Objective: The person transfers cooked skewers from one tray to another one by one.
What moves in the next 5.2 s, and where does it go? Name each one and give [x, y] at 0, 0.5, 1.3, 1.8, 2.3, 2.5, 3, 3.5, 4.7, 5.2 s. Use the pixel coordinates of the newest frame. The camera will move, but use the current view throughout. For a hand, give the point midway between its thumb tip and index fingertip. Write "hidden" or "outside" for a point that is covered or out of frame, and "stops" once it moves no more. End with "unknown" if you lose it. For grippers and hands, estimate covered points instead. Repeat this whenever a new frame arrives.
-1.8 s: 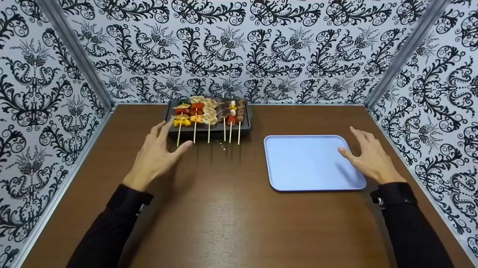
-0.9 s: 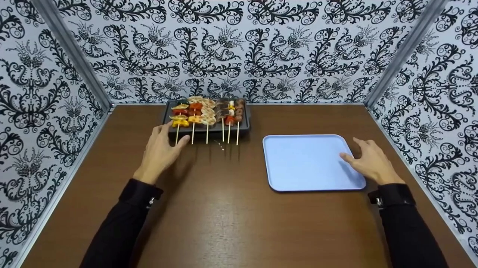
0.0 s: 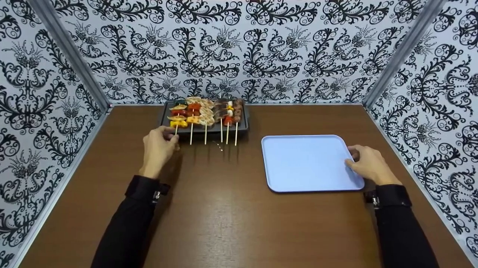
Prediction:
skewer with green, red and yellow peppers: [178, 118] [179, 118] [178, 117] [173, 111] [181, 108] [187, 107] [207, 111] [232, 119] [286, 137] [308, 148]
left hand: [177, 135] [179, 141] [178, 140] [176, 136] [184, 134] [189, 134] [209, 140] [232, 152] [288, 167] [309, 177]

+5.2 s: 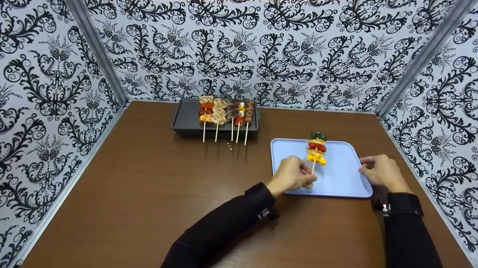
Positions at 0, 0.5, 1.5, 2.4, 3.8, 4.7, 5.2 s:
skewer with green, red and yellow peppers: [317, 153] [332, 162] [344, 167] stops
left hand: [316, 181] [334, 189] [350, 196] [341, 195] [296, 164] [252, 140] [230, 129]

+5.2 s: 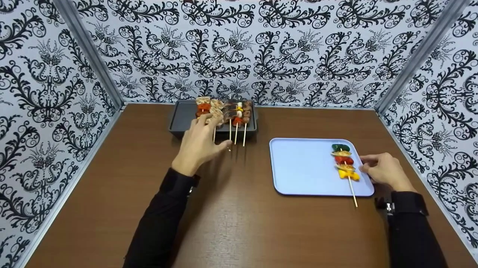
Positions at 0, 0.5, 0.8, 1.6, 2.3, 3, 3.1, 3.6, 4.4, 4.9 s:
skewer with lotus root and orange-red slices: [203, 112] [203, 112] [203, 112] [203, 114] [202, 114] [200, 109] [198, 108] [204, 106] [230, 107] [250, 118]
left hand: [228, 131] [208, 126] [203, 130] [203, 138] [203, 138] [200, 134] [199, 134] [206, 132] [228, 138] [246, 149]

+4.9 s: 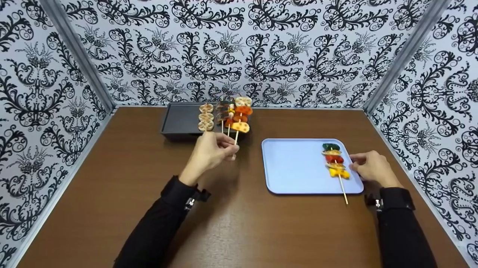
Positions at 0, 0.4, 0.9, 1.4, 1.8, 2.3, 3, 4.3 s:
skewer with lotus root and orange-red slices: [241, 118] [251, 125] [264, 134] [274, 138] [281, 143] [291, 147] [304, 156] [317, 163]
left hand: [238, 149] [248, 157] [262, 165] [271, 168] [279, 173] [290, 176] [303, 186] [324, 192]

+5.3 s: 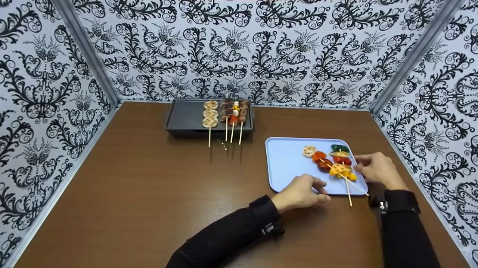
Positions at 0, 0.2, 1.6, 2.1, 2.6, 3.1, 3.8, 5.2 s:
skewer of pale lotus root slices: [211, 116] [211, 116] [211, 116] [211, 116] [211, 116] [211, 116] [211, 117] [225, 110]
left hand: [330, 195] [325, 191] [276, 149] [248, 131] [222, 122] [213, 124] [212, 138] [226, 138]

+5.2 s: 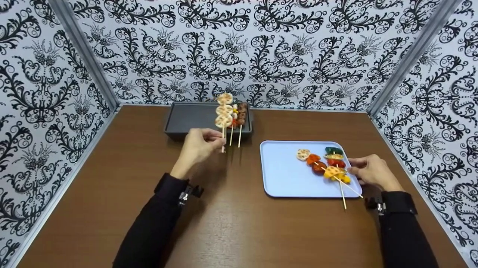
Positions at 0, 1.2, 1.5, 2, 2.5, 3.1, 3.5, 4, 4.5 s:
skewer of pale lotus root slices: [224, 113] [273, 149] [281, 158] [293, 168] [298, 166] [306, 165] stops
left hand: [225, 142] [270, 178] [279, 186] [292, 196] [300, 194] [310, 194] [314, 193] [314, 196] [308, 192]

